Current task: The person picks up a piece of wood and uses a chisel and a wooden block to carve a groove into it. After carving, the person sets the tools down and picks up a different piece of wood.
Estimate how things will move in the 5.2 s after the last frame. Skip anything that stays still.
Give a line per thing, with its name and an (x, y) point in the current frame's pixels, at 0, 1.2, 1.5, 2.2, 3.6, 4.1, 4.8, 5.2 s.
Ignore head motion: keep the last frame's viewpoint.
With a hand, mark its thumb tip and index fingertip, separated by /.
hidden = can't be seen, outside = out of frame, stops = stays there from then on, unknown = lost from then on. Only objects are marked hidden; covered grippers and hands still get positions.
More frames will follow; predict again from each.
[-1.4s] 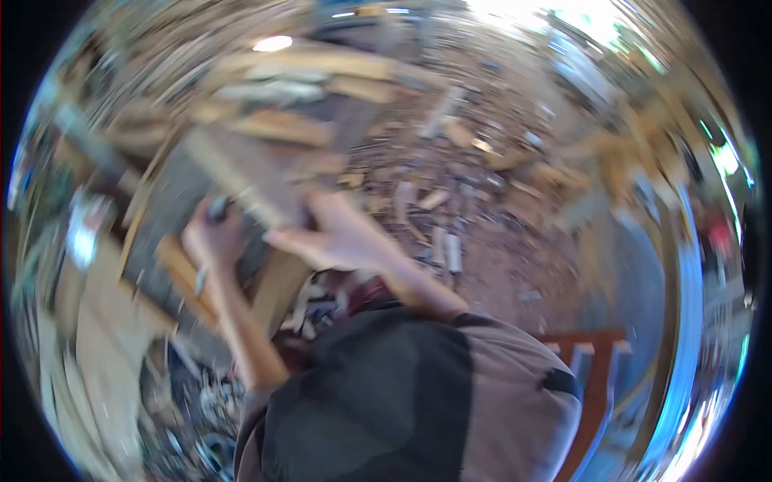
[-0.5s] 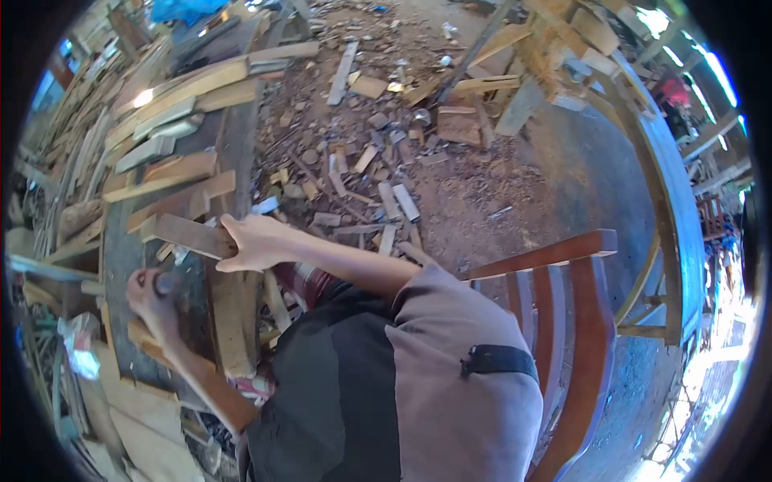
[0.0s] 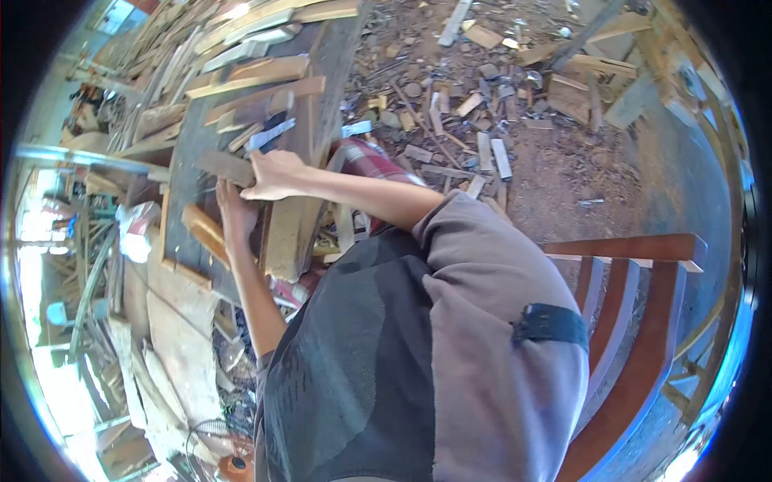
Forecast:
left hand: (251, 191)/(235, 168) (246, 200)/(219, 194) (252, 199)/(223, 191) (244, 210)/(225, 190) (330, 296)/(335, 292) (328, 310)/(333, 304) (335, 290)/(343, 278) (320, 281)/(326, 270)
right hand: (247, 197)/(260, 160) (230, 177)/(243, 161) (231, 176)/(243, 160) (251, 178)/(243, 148) (464, 266)/(457, 256) (444, 269)/(434, 260) (418, 258)/(415, 259) (399, 249)/(397, 253)

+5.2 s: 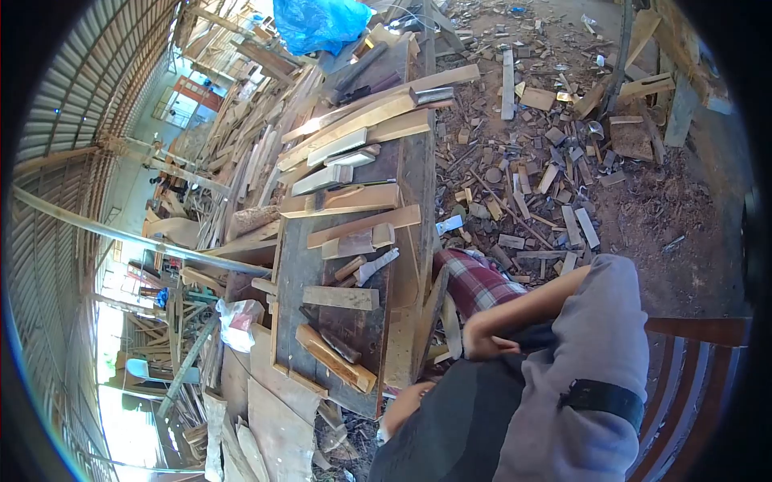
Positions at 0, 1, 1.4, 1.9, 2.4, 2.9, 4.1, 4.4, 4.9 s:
chisel with dark wooden handle: (334, 341) (334, 341) (334, 341) (337, 335) (341, 337) (321, 331) (311, 351) (304, 360) (295, 352)
left hand: (436, 396)/(441, 385) (357, 345)/(327, 343) (356, 348)/(324, 344) (352, 371)/(315, 361) (360, 381)/(341, 380) (359, 382)/(342, 380) (363, 376)/(340, 376) (334, 358)/(300, 370) (313, 341)/(287, 351)
right hand: (506, 363)/(504, 364) (357, 315)/(340, 296) (346, 348)/(341, 333) (347, 347)/(354, 329) (356, 347)/(368, 329) (312, 314)/(306, 298) (288, 339)/(281, 326) (282, 344)/(275, 333) (276, 353)/(267, 343)

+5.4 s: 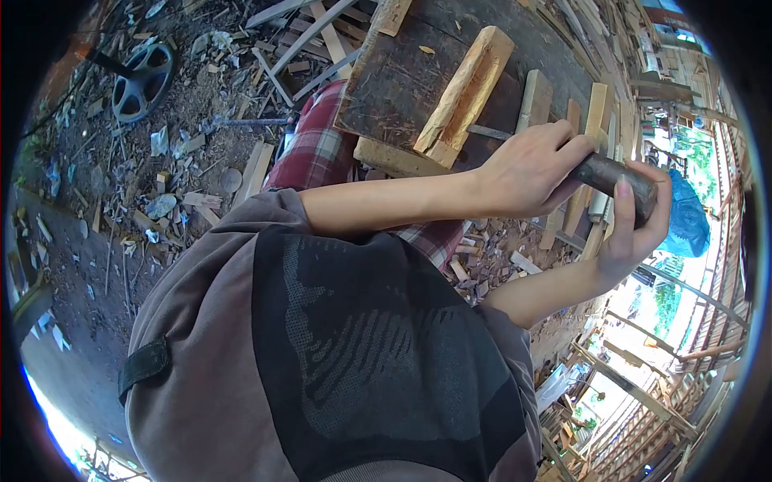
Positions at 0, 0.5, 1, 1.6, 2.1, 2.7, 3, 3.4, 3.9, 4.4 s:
chisel with dark wooden handle: (584, 166) (578, 151) (578, 165) (578, 157) stops
right hand: (625, 179)/(633, 162) (645, 189)/(631, 158) (554, 175)/(557, 169) (532, 166)/(549, 160) (521, 159)/(547, 152) (512, 159)/(546, 153) stops

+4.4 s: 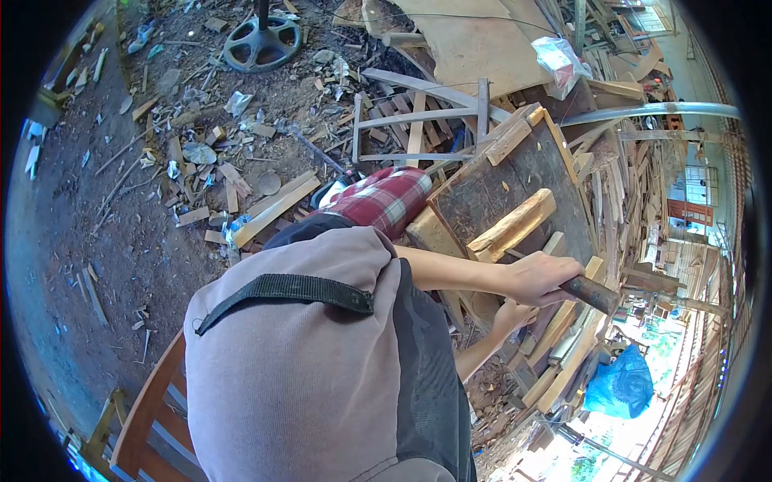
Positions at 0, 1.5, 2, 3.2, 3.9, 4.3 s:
chisel with dark wooden handle: (571, 284) (569, 274) (569, 265) (573, 288) (572, 287) (570, 275)
flat grey-brown wooden block: (552, 247) (552, 247) (538, 284) (628, 369) (606, 352) (604, 326)
left hand: (570, 302)/(580, 278) (569, 292)/(580, 266) (571, 284)/(579, 257) (569, 301)/(582, 280) (568, 297)/(582, 275) (571, 292)/(582, 268)
right hand: (517, 288)/(541, 294) (519, 288)/(537, 293) (520, 285)/(537, 293) (597, 379)/(608, 366) (586, 368)/(599, 360) (580, 368)/(602, 368)

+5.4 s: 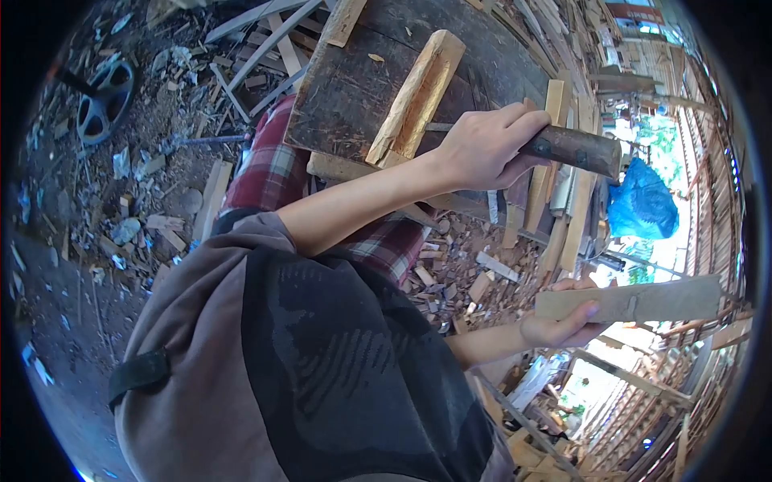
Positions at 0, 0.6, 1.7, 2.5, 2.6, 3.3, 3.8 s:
chisel with dark wooden handle: (536, 142) (537, 142) (534, 157) (539, 160) (541, 158) (533, 149) (534, 152)
flat grey-brown wooden block: (630, 302) (666, 275) (700, 304) (688, 306) (682, 300) (652, 270) (640, 262)
left hand: (540, 159)/(545, 118) (544, 160)/(547, 119) (537, 169)/(549, 140) (537, 174)/(555, 144) (542, 170)/(558, 138) (537, 165)/(553, 129) (536, 167)/(552, 129)
right hand: (596, 300)/(624, 288) (583, 277)/(598, 263) (616, 286)/(622, 263) (586, 269)/(588, 253) (577, 263)/(580, 249) (565, 260)/(565, 251) (558, 257)/(563, 249)

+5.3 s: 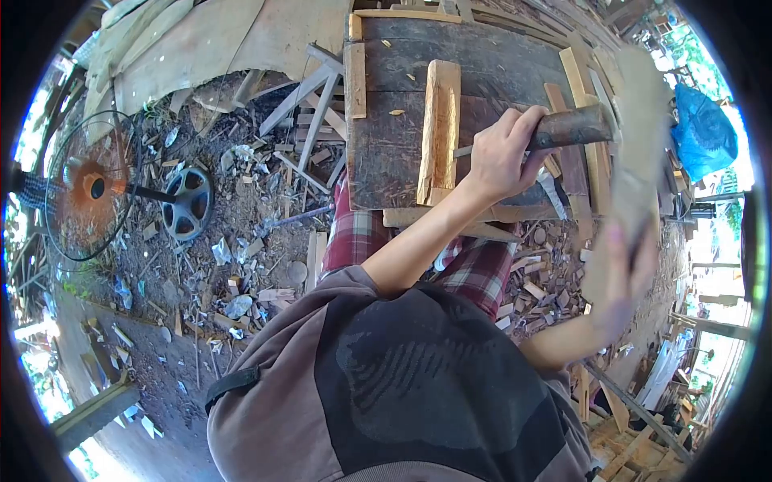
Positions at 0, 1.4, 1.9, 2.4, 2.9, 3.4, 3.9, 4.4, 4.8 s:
flat grey-brown wooden block: (635, 181) (670, 223) (687, 272) (611, 163) (677, 246) (669, 230) (661, 223) (677, 266) (646, 214)
right hand: (623, 224)/(646, 203) (652, 245)/(649, 214) (689, 282)/(681, 224) (616, 211)/(626, 183) (676, 251)/(673, 207) (653, 254)/(651, 217) (645, 247)/(639, 212) (661, 270)/(652, 221) (649, 241)/(642, 199)

